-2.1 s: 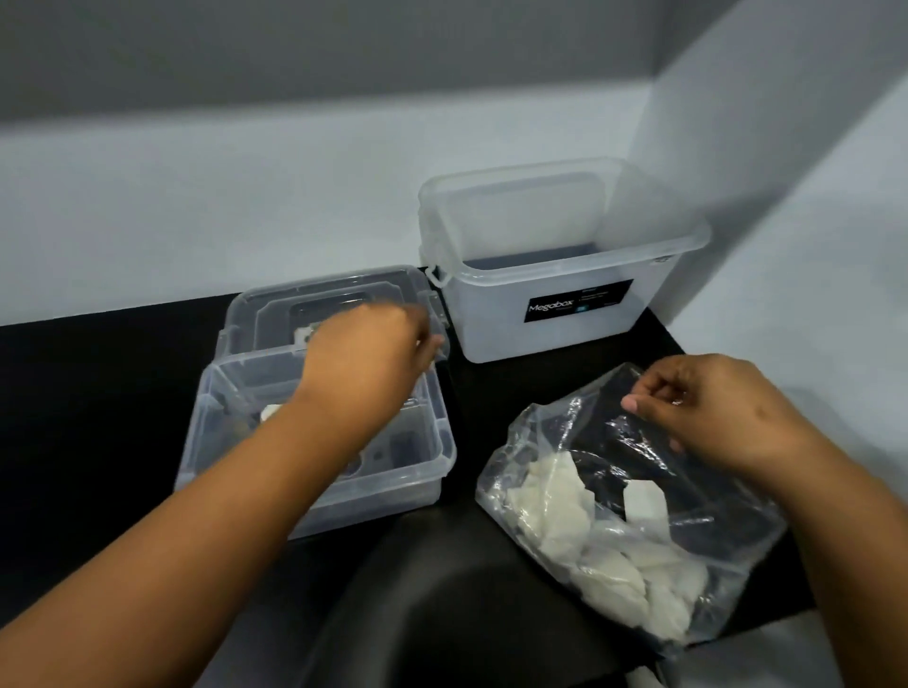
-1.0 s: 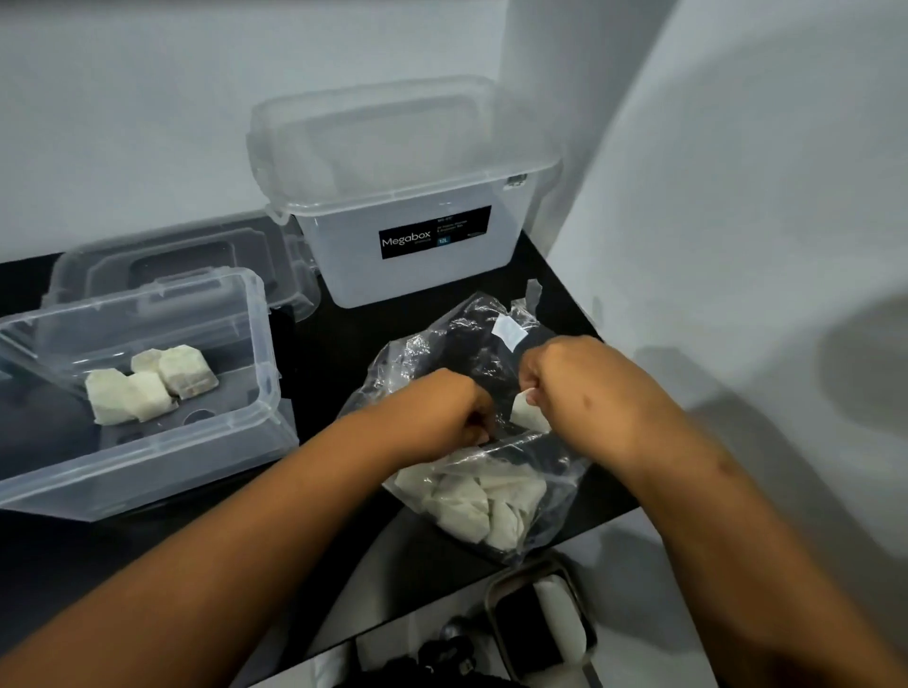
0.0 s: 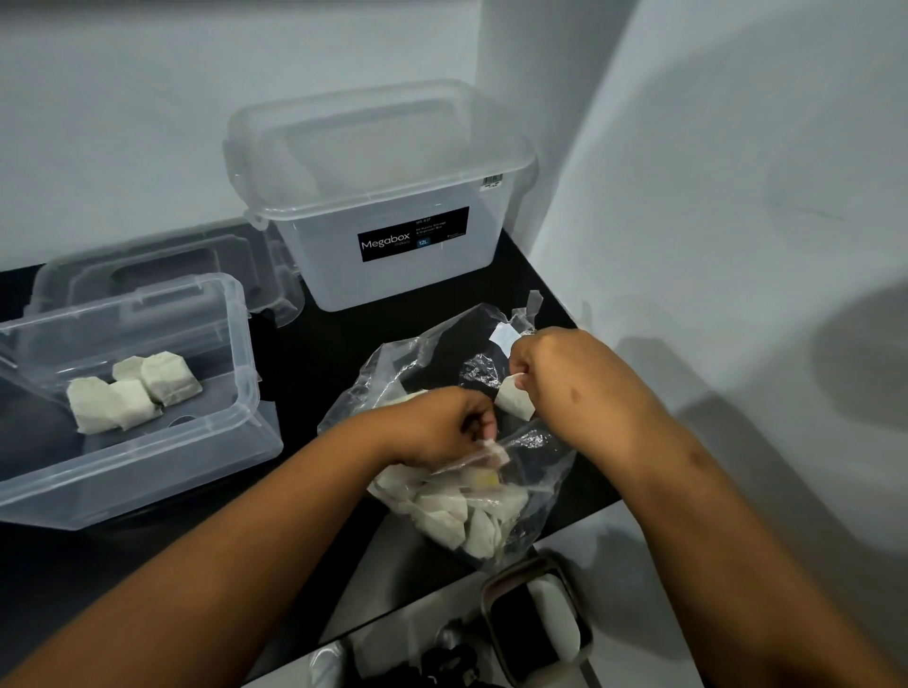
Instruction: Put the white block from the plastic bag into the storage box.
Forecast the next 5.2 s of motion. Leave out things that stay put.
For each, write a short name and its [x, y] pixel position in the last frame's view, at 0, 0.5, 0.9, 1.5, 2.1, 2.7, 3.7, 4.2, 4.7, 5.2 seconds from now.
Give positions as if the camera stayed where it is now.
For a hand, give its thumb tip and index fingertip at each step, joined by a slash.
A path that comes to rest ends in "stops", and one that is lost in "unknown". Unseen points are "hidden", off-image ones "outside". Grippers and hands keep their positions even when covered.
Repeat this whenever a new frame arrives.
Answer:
clear plastic bag: [454, 433] [454, 433] [454, 433] [454, 433] [454, 433] [454, 433] [465, 443] [470, 447] [461, 430] [461, 430]
white tea bag: [515, 397] [434, 332] [182, 288] [192, 382] [208, 374] [225, 367] stops
white tea bag: [491, 455] [394, 352] [113, 310] [66, 383] [147, 381] [196, 383] [182, 374] stops
white tea bag: hidden hidden hidden hidden hidden hidden [432, 415] [453, 405] [492, 393] [498, 388]
left hand: [490, 454]/[492, 442] [396, 340]/[396, 333] [116, 289]/[121, 280] [66, 365]/[76, 357] [136, 375]/[149, 362] [216, 356]/[217, 351] [412, 402]/[417, 401] [404, 399]/[404, 390] [433, 405]/[443, 387] [436, 381]/[442, 381]
right hand: [532, 380]/[520, 377] [432, 307]/[430, 307] [189, 264]/[189, 258] [202, 350]/[196, 363] [174, 329]/[178, 323] [283, 337]/[297, 331] [424, 418]/[427, 423] [455, 392]/[465, 399] [508, 371]/[511, 383] [514, 371]/[526, 379]

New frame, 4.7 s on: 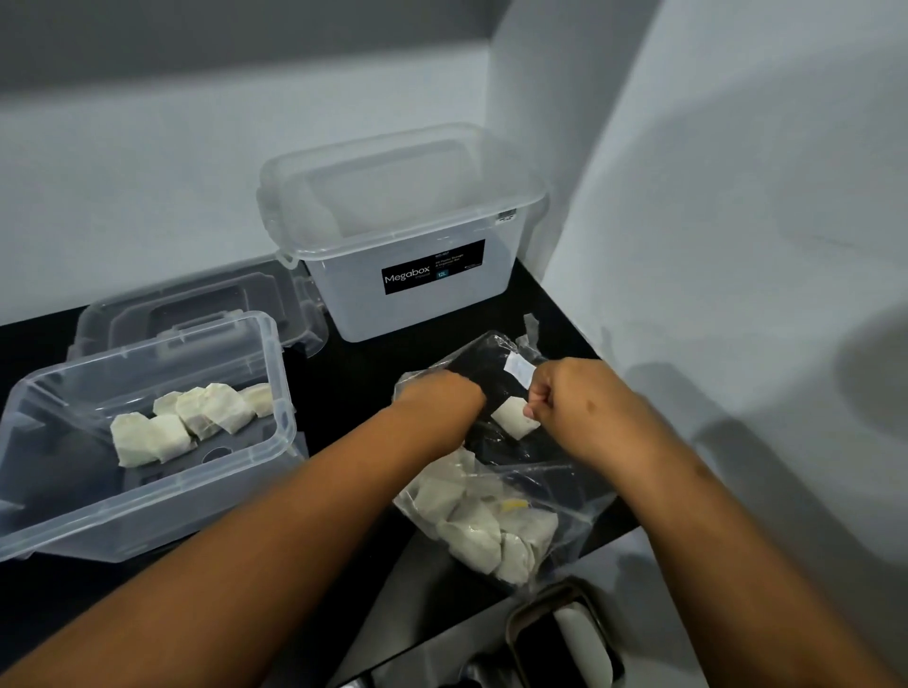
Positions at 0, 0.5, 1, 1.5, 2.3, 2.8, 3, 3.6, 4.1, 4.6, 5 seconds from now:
white tea bag: [515, 417] [521, 413] [478, 372] [256, 337] [259, 409] [261, 396] stops
white tea bag: hidden [456, 417] [412, 381] [177, 351] [186, 423] [231, 418] [239, 420] stops
white tea bag: hidden hidden hidden hidden hidden hidden hidden hidden hidden [457, 463] [467, 419]
left hand: [458, 431]/[466, 412] [461, 408]/[467, 407] [418, 362]/[422, 353] [168, 331]/[177, 325] [173, 415]/[182, 404] [216, 410]/[224, 401] [227, 405]/[236, 398] [235, 320]/[225, 336] [441, 427]/[461, 423] [428, 455]/[444, 440] [451, 429]/[448, 416]
right hand: [532, 396]/[535, 408] [538, 396]/[550, 403] [491, 354]/[497, 358] [239, 312]/[246, 312] [255, 369]/[240, 387] [256, 351]/[243, 362] [251, 363]/[273, 365] [464, 373]/[471, 375] [477, 444]/[469, 448] [462, 458]/[468, 454] [479, 409]/[488, 412]

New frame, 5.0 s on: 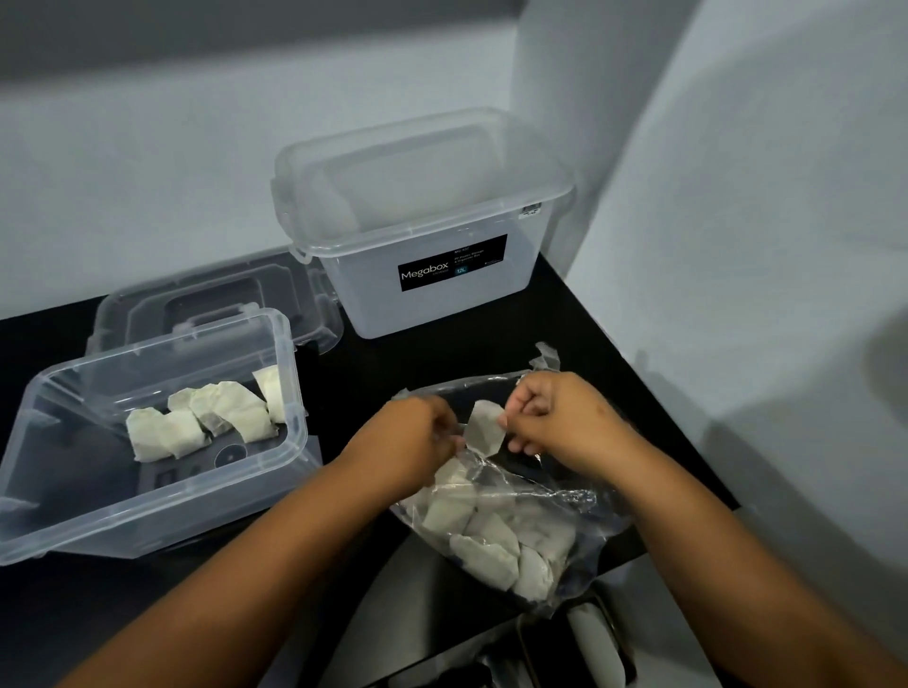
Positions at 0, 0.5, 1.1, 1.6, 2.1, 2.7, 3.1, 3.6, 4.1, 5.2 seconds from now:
clear plastic bag: [514, 489] [499, 472] stops
white tea bag: [484, 427] [476, 416] [461, 430] [456, 421] [425, 382] [283, 347] [129, 352] [93, 403] [117, 434] [169, 444]
white tea bag: hidden hidden hidden [501, 447] [460, 372] [325, 348] [182, 366] [155, 410] [210, 412] [202, 419]
left hand: [467, 437]/[464, 422] [460, 419]/[456, 428] [450, 434]/[446, 440] [445, 421]/[441, 426] [419, 387]/[416, 397] [289, 352]/[284, 360] [149, 362]/[135, 362] [101, 396]/[105, 392] [115, 410]/[124, 398] [155, 420]/[167, 408]
right hand: [497, 417]/[506, 420] [525, 443]/[519, 451] [510, 482]/[498, 491] [508, 431]/[514, 437] [481, 372]/[479, 370] [337, 350]/[342, 352] [167, 344]/[153, 321] [120, 389]/[107, 377] [199, 394]/[187, 387] [201, 396]/[226, 383]

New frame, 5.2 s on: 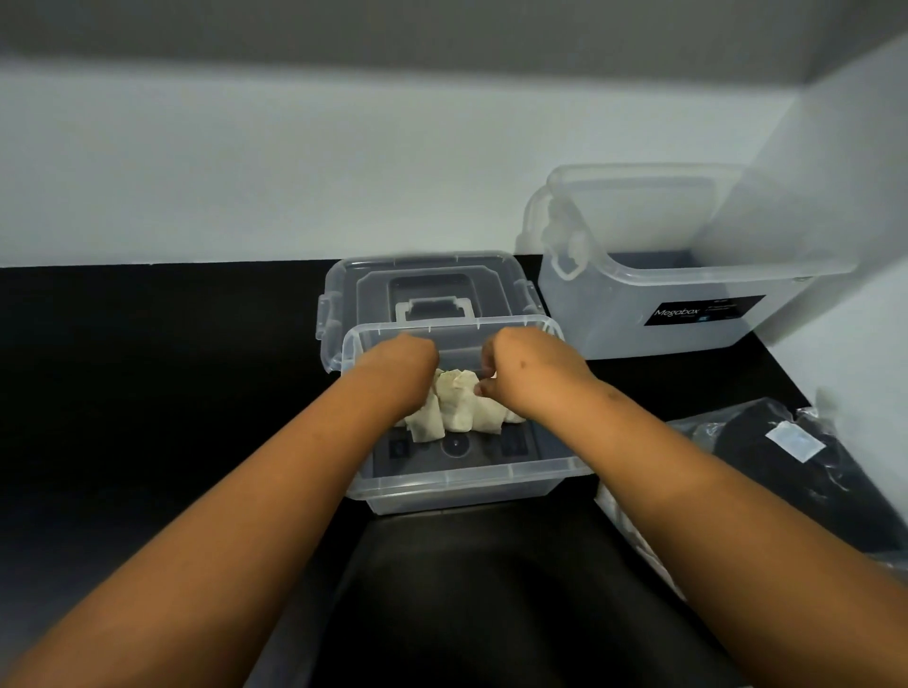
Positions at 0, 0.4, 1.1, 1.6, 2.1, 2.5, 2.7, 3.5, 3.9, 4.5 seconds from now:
clear plastic bag: [766, 504] [766, 504] [773, 541] [770, 550] [768, 552] [754, 545] [746, 541] [792, 556] [773, 522] [773, 522]
white tea bag: hidden hidden hidden hidden hidden hidden hidden [742, 518] [765, 525] [834, 512]
white tea bag: hidden hidden hidden hidden hidden hidden hidden [682, 489] [711, 498] [747, 477]
left hand: [414, 392]/[421, 383] [502, 359]/[493, 352] [712, 601]/[759, 490] [703, 592]/[684, 539] [711, 586]/[679, 493] [695, 579]/[660, 514] [676, 574]/[655, 505] [652, 493]/[663, 483] [734, 482]/[729, 467] [759, 469]/[761, 468]
right hand: [474, 383]/[490, 376] [580, 383]/[595, 377] [811, 530]/[790, 543] [713, 516]/[696, 508] [703, 530]/[679, 501] [648, 517]/[643, 498] [639, 510]/[637, 499] [716, 513]/[700, 475] [744, 520]/[732, 490] [784, 482]/[785, 483]

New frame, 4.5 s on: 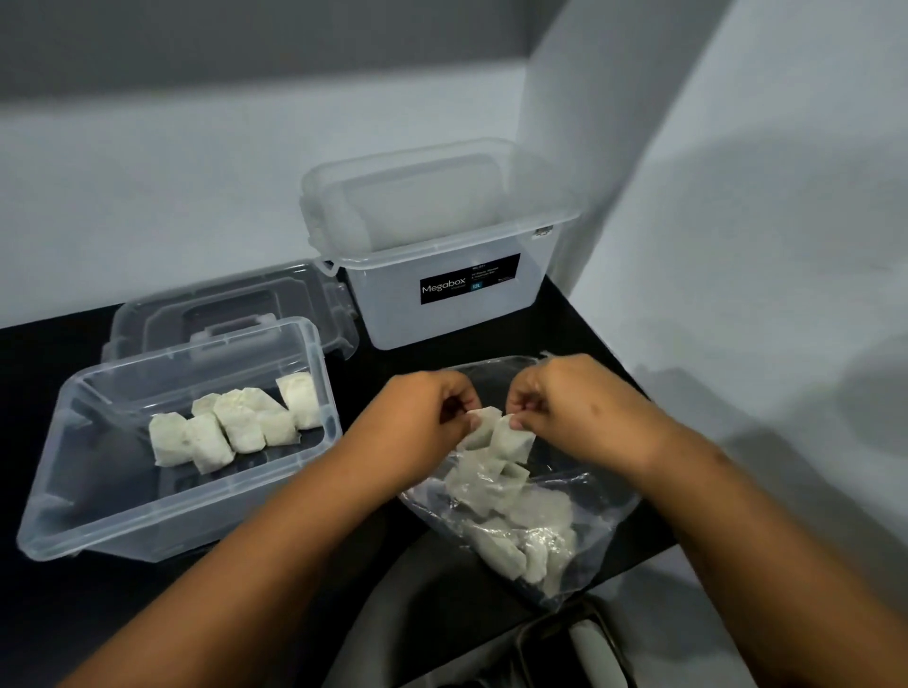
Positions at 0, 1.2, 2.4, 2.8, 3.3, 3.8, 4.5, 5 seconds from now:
white tea bag: [512, 441] [157, 460] hidden hidden hidden [171, 454] stops
white tea bag: [478, 427] [2, 394] [309, 421] stops
white tea bag: hidden hidden [473, 452] [473, 452] [483, 448] [521, 445] [531, 429] [449, 376]
white tea bag: hidden hidden hidden hidden hidden [492, 438] [488, 439] [384, 371]
left hand: [480, 417]/[481, 416] outside [297, 411]/[298, 403] [289, 399]/[278, 385] [394, 344]/[370, 351] [490, 416]/[494, 415] [480, 407]/[487, 413] [371, 343]/[380, 341]
right hand: [507, 423]/[508, 424] [145, 450]/[147, 444] [378, 393]/[388, 382] [496, 438]/[503, 441] [491, 442]/[501, 437] [535, 430]/[521, 424] [545, 406]/[534, 411] [453, 354]/[442, 352]

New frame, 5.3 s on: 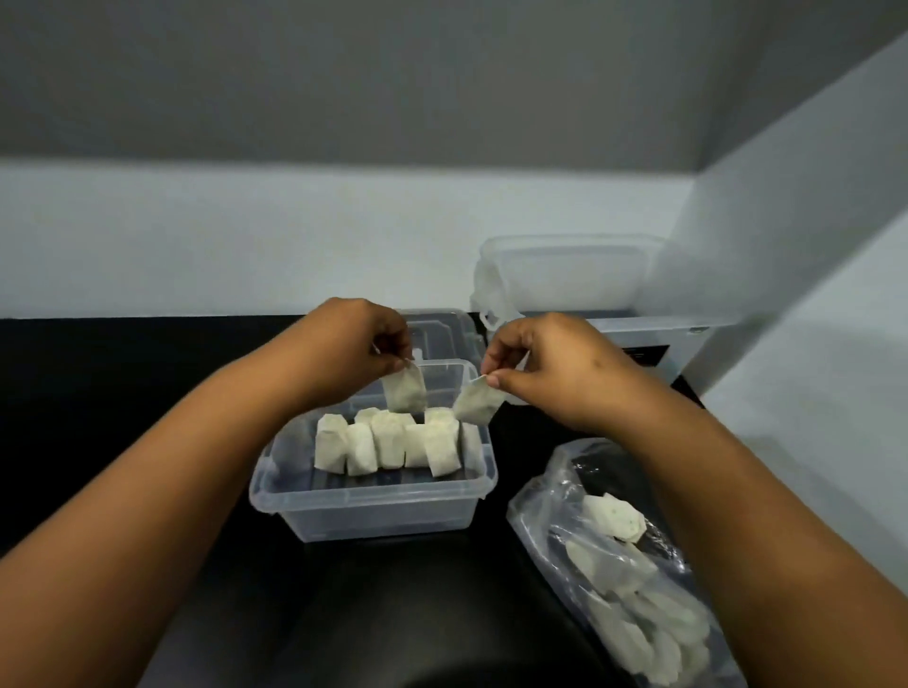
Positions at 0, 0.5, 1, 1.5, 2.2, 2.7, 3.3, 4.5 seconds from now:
white tea bag: [478, 401] [417, 461] [424, 457] [415, 458] stops
white tea bag: [404, 387] [370, 456] [391, 469] [390, 468] [380, 466] stops
white tea bag: [614, 516] [614, 516] [614, 516] [614, 516] [620, 519] [649, 522] [715, 526] [472, 374]
white tea bag: hidden hidden hidden hidden hidden [647, 506] [634, 527] [413, 377]
left hand: [402, 364]/[410, 361] [356, 423]/[366, 426] [376, 438]/[387, 436] [386, 433]/[392, 425] [605, 455]/[596, 443] [658, 480]/[646, 476] [628, 525]/[655, 516] [423, 365]/[417, 361]
right hand: [489, 376]/[484, 377] [414, 430]/[405, 437] [430, 418]/[426, 418] [511, 410]/[512, 407] [632, 518]/[639, 520] [669, 508]/[666, 514] [730, 497]/[708, 496] [467, 354]/[459, 352]

